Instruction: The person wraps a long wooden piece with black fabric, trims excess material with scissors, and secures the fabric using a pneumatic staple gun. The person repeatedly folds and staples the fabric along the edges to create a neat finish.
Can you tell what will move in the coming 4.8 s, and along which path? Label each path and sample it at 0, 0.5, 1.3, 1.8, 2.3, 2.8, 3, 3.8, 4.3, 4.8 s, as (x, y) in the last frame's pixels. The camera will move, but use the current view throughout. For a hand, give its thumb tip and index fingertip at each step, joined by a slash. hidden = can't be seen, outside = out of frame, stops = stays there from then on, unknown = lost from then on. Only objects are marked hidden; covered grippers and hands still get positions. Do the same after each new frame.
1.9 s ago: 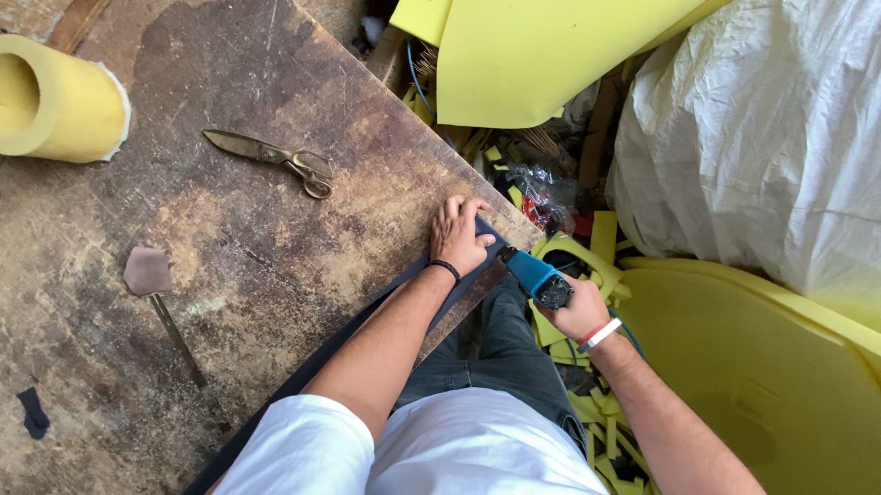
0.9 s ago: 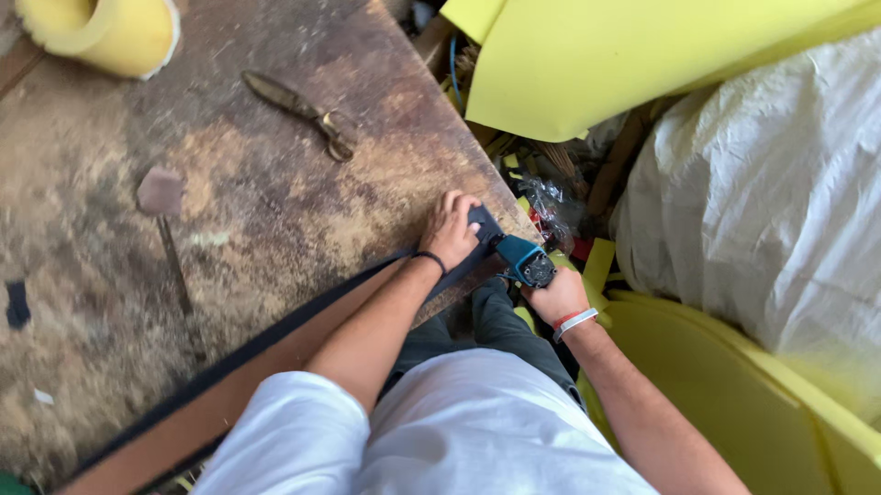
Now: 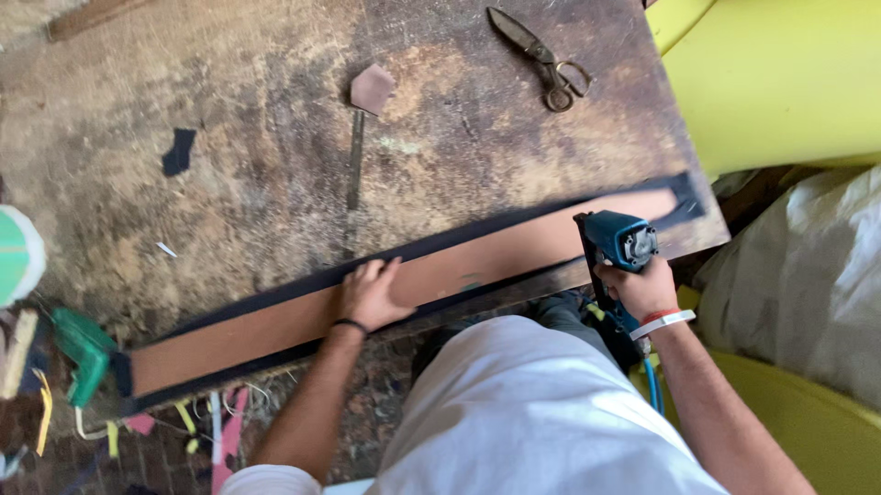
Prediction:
long wooden piece wrapped in black fabric: (413, 282) (494, 177) (505, 172) (444, 203) (451, 208) (444, 204) (442, 200) (459, 193) (477, 184) (521, 175)
blue pneumatic staple gun: (619, 245) (549, 258) (533, 223) (518, 244) stops
left hand: (413, 310)/(398, 255) (467, 200)/(459, 178) (286, 289)/(270, 292) (328, 288)/(310, 269) (322, 294)/(323, 275) (326, 282)/(333, 273) (327, 275)/(331, 270) (338, 279)/(333, 255) (313, 281)/(326, 254) (336, 274)/(338, 250)
right hand: (602, 269)/(607, 273) (546, 288)/(563, 265) (533, 243)/(547, 220) (314, 292)/(296, 264) (306, 269)/(304, 266) (302, 276)/(291, 271) (296, 278)/(285, 266) (302, 288)/(300, 285) (303, 284)/(301, 284) (467, 260)/(463, 242)

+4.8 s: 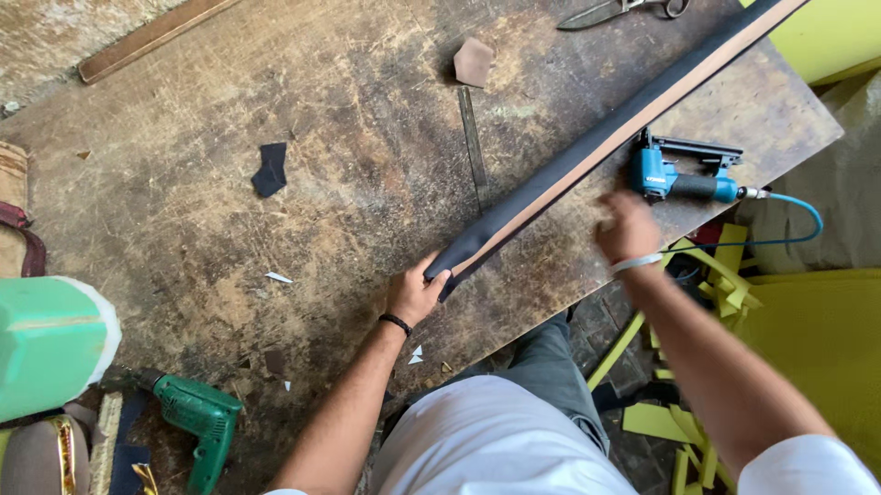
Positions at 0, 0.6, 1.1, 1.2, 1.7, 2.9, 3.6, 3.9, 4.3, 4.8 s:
long wooden piece wrapped in black fabric: (647, 113) (653, 106) (646, 110) (643, 112) (636, 117) (594, 120) (592, 127) (582, 138) (581, 149) (598, 151)
blue pneumatic staple gun: (679, 172) (614, 215) (511, 271) (511, 270) (498, 277) (591, 230) stops
left hand: (449, 271)/(440, 248) (464, 266)/(459, 235) (477, 260)/(473, 229) (476, 259)/(473, 228) (473, 257)/(472, 224) (413, 269)/(423, 277) (442, 274)/(434, 268) (445, 279)/(440, 275) (455, 296)/(407, 273) (481, 305)/(452, 261)
right hand: (598, 216)/(590, 198) (604, 248)/(619, 219) (514, 299)/(521, 295) (512, 295)/(518, 290) (501, 302)/(517, 297) (441, 271)/(423, 238) (444, 278)/(431, 254) (439, 286)/(428, 278) (433, 285)/(435, 278) (451, 301)/(456, 295)

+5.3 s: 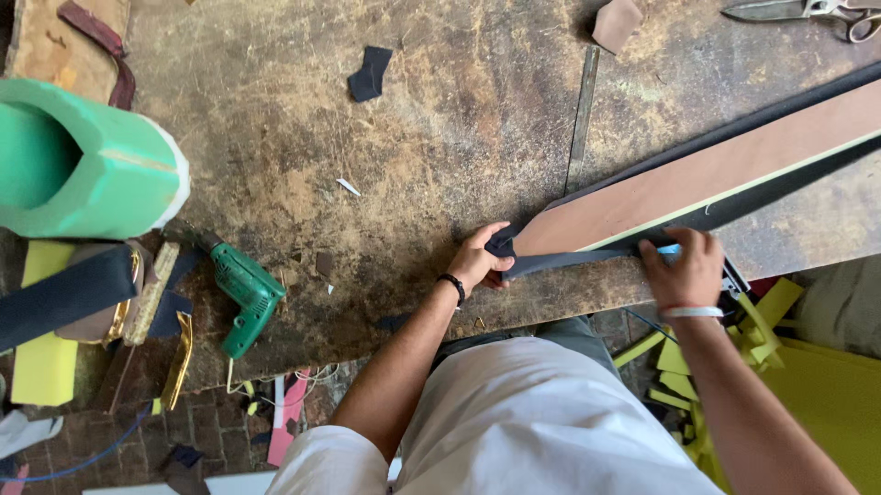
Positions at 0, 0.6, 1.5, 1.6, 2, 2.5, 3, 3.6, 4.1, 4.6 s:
long wooden piece wrapped in black fabric: (736, 165) (784, 155) (785, 165) (788, 166) (759, 171) (665, 203) (665, 202) (670, 193) (664, 200) (660, 235)
blue pneumatic staple gun: (684, 261) (639, 307) (587, 304) (585, 303) (591, 302) (653, 304) (818, 318) outside outside outside
left hand: (512, 263)/(507, 223) (540, 251)/(539, 202) (540, 257)/(546, 212) (537, 257)/(545, 213) (492, 257)/(500, 218) (358, 222)/(358, 211) (683, 251)/(684, 224) (763, 205)/(751, 203) (757, 230)/(742, 212) (743, 282)/(725, 278)
right hand: (634, 242)/(661, 225) (615, 330)/(621, 323) (573, 331)/(585, 339) (572, 330)/(584, 332) (572, 329)/(581, 340) (614, 326)/(619, 342) (727, 332)/(727, 342) (796, 303)/(795, 307) (818, 263)/(823, 263) (815, 287)/(821, 296)

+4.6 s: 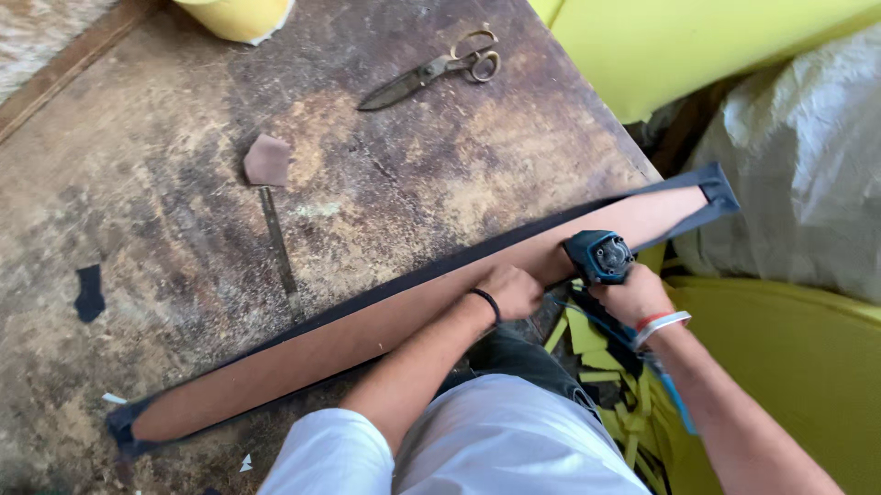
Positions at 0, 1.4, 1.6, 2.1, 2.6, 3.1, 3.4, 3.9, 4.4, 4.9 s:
long wooden piece wrapped in black fabric: (427, 302) (422, 293) (424, 298) (455, 283) (433, 316) (422, 321) (426, 317) (434, 308) (480, 276) (428, 240)
blue pneumatic staple gun: (600, 258) (561, 311) (567, 308) (516, 320) (398, 414) (386, 412) (400, 413) (485, 392) (542, 332) (517, 245)
left hand: (538, 299)/(527, 298) (518, 273)/(510, 260) (470, 301)/(457, 274) (334, 365)/(332, 360) (370, 374)/(362, 367) (366, 371)/(351, 363) (360, 369)/(348, 360) (405, 305)/(391, 276) (453, 242)/(446, 244) (403, 286)/(388, 283)
right hand: (590, 285)/(605, 287) (549, 330)/(556, 324) (553, 326)/(559, 318) (519, 331)/(520, 330) (418, 422)/(427, 409) (404, 416)/(413, 398) (413, 417)/(424, 414) (477, 390)/(483, 395) (525, 343)/(553, 304) (512, 268)/(505, 230)

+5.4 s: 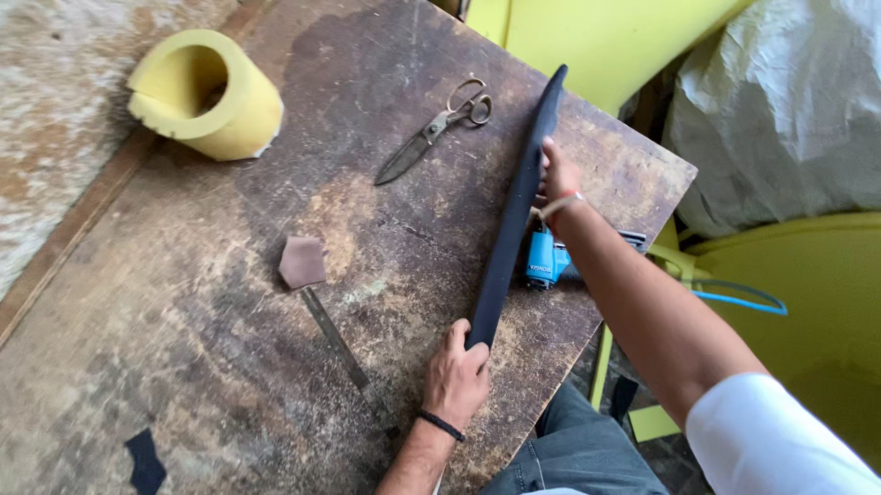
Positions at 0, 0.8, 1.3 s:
left hand: (485, 358)/(480, 357) (531, 170)/(523, 145) (547, 139)/(526, 103)
right hand: (544, 139)/(536, 163) (564, 113)/(548, 126) (552, 102)/(537, 115)

